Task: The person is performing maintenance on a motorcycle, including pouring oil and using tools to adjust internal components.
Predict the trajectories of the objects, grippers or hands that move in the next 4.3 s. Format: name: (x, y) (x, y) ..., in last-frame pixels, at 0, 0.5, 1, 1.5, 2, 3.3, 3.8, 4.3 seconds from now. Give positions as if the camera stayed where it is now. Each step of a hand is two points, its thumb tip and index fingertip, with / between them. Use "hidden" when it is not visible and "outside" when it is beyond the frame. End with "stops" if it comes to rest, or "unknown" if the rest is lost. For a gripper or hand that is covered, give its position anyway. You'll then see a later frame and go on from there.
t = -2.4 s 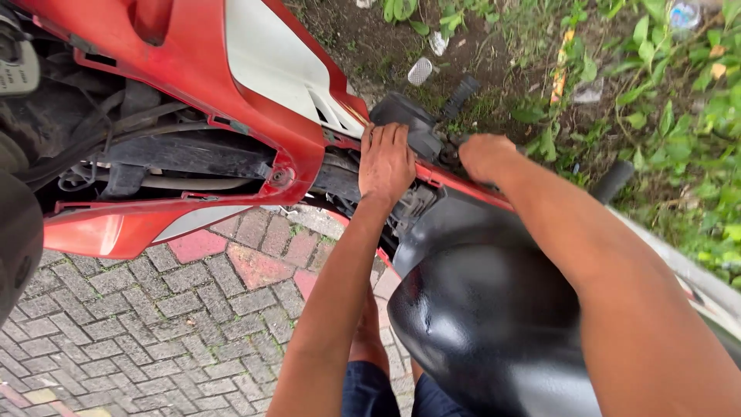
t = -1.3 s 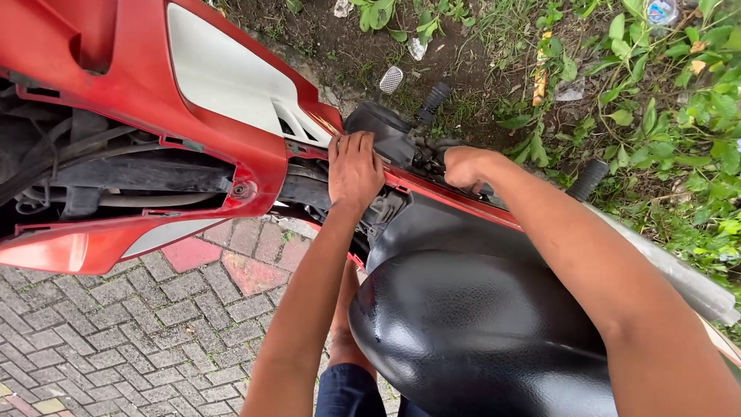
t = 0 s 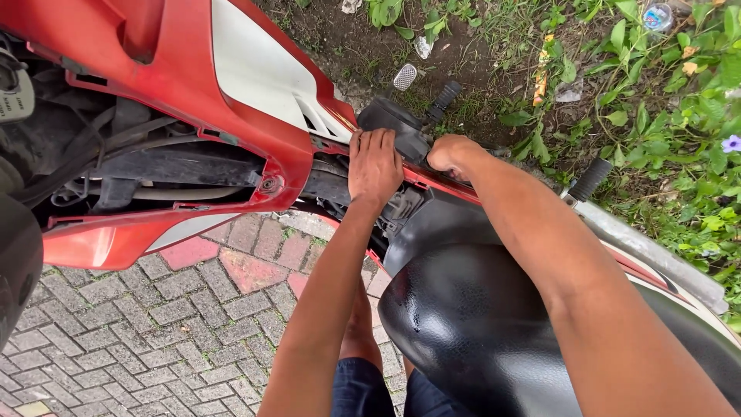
metal pliers: hidden hidden (606, 139) (628, 114) (489, 322) outside (301, 379) (257, 247)
left hand: (393, 149)/(392, 134) (393, 148)/(391, 133) (388, 145)/(384, 125) (410, 139)/(410, 116) (317, 334)/(303, 307) outside outside (235, 324)/(230, 312)
right hand: (440, 162)/(447, 172) (464, 159)/(467, 162) (629, 187)/(597, 187) (654, 173)/(621, 171) (484, 401)/outside outside (295, 397)/(312, 393) (247, 260)/(261, 258)

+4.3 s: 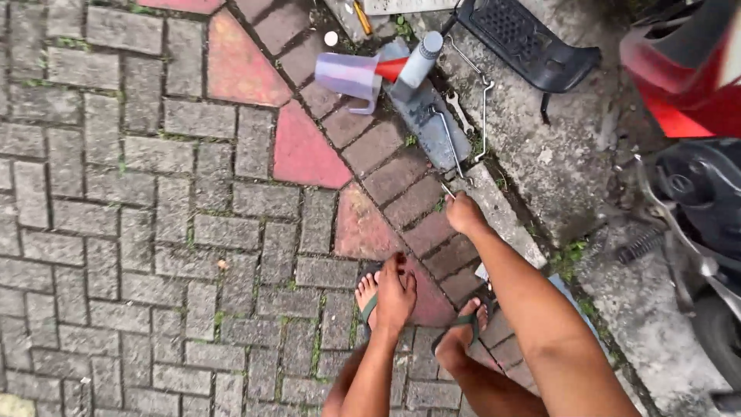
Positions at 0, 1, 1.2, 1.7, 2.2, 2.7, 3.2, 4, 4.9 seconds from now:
metal pliers: (447, 190) (435, 123) stops
left hand: (408, 273)/(403, 253) (417, 342)/(436, 323) (389, 397)/(460, 328) outside outside unknown
right hand: (446, 197)/(454, 205) (447, 376)/(440, 343) outside/(485, 397) outside outside outside unknown

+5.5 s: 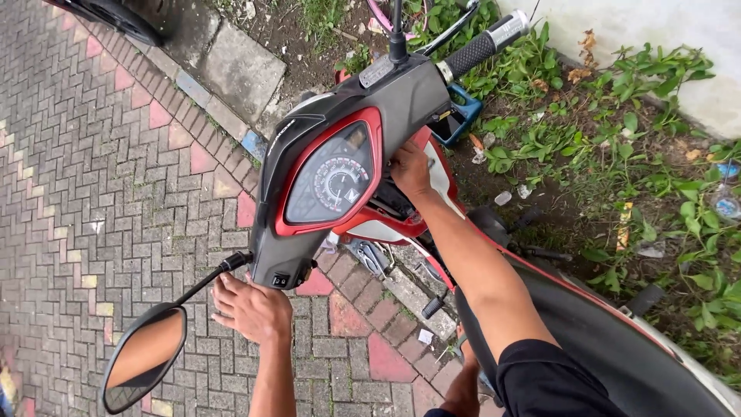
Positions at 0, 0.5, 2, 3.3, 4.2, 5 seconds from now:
red and white motorcycle: (452, 266) (452, 266) (452, 266) (455, 250) (464, 260) (467, 256)
left hand: (246, 279)/(219, 273) (247, 272)/(225, 273) (230, 301)/(207, 287) (223, 284)/(199, 293) (238, 279)/(207, 280) (248, 289)/(220, 307)
right hand: (399, 159)/(393, 159) (400, 161)/(404, 140) (568, 328)/(576, 312) (467, 78)/(471, 69) (478, 79)/(479, 71) (464, 77)/(476, 55)

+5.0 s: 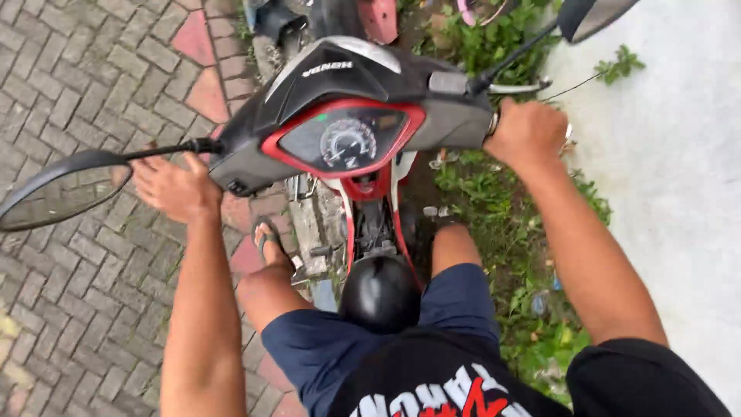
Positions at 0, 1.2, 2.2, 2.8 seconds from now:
red and white motorcycle: (376, 237) (373, 235) (377, 257) (380, 293)
left hand: (183, 158)/(141, 156) (191, 141)/(174, 152) (336, 260)/(313, 252) (329, 288)/(307, 280)
right hand: (489, 135)/(509, 128) (506, 125)/(519, 128) (507, 164)/(510, 161) (517, 221)/(528, 187)

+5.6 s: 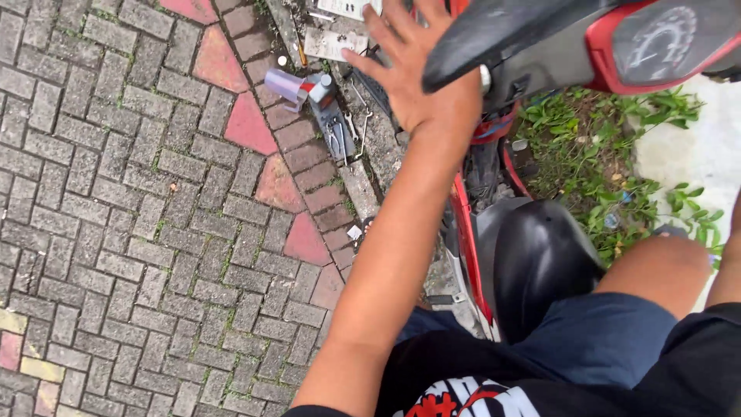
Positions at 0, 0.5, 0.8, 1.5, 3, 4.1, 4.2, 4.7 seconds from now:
red and white motorcycle: (504, 208) (502, 198) (509, 202) (509, 211) (572, 399) stops
left hand: (439, 21)/outside outside (427, 4)/outside (427, 17)/outside outside outside outside outside
right hand: (442, 13)/outside (464, 20)/outside outside (658, 63)/outside outside outside outside outside

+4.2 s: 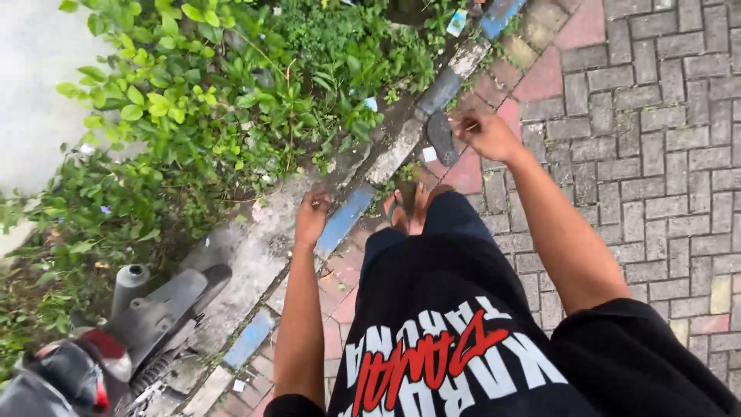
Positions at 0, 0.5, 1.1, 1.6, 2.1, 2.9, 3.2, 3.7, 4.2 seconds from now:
left hand: (326, 200)/(324, 193) (319, 191)/(316, 182) (313, 123)/(310, 117) (383, 148)/(379, 150) (436, 296)/(443, 297) outside outside outside outside
right hand: (455, 136)/(455, 120) (474, 119)/(474, 104) (518, 69)/(518, 55) (460, 40)/(448, 34) (337, 194)/(329, 192) outside outside outside outside

